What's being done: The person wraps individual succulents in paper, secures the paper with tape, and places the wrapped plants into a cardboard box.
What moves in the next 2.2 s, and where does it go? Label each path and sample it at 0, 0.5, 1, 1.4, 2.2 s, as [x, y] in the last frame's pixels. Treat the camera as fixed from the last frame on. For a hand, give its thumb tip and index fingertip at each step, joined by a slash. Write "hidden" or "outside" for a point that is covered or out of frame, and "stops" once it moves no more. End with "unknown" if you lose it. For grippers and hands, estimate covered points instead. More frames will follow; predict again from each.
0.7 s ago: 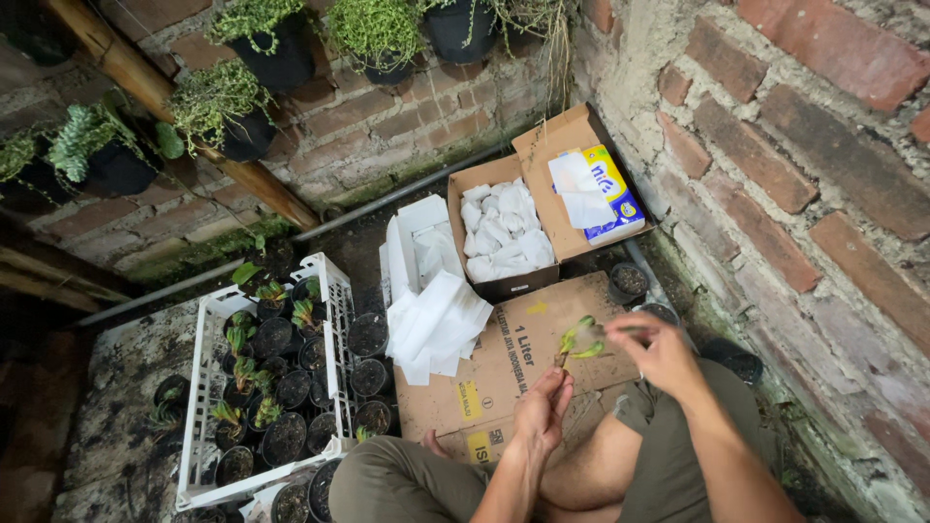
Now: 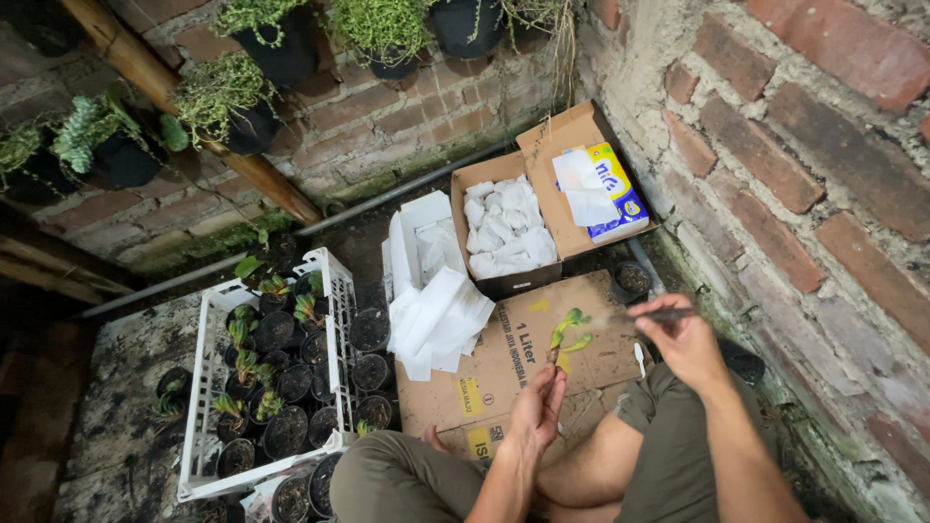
small green succulent: [568, 333] [578, 344] [572, 337] [582, 340] [596, 354]
small dark-handled brush: [650, 317] [676, 299] [634, 334] [641, 320] [651, 314]
left hand: [552, 370]/[554, 364] [556, 370]/[550, 358] [567, 370]/[555, 355] [575, 375]/[554, 363] [583, 384]/[561, 366]
right hand: [640, 326]/[639, 314] [675, 307]/[681, 294] [612, 344]/[611, 341] [626, 329]/[623, 320] [626, 322]/[621, 319]

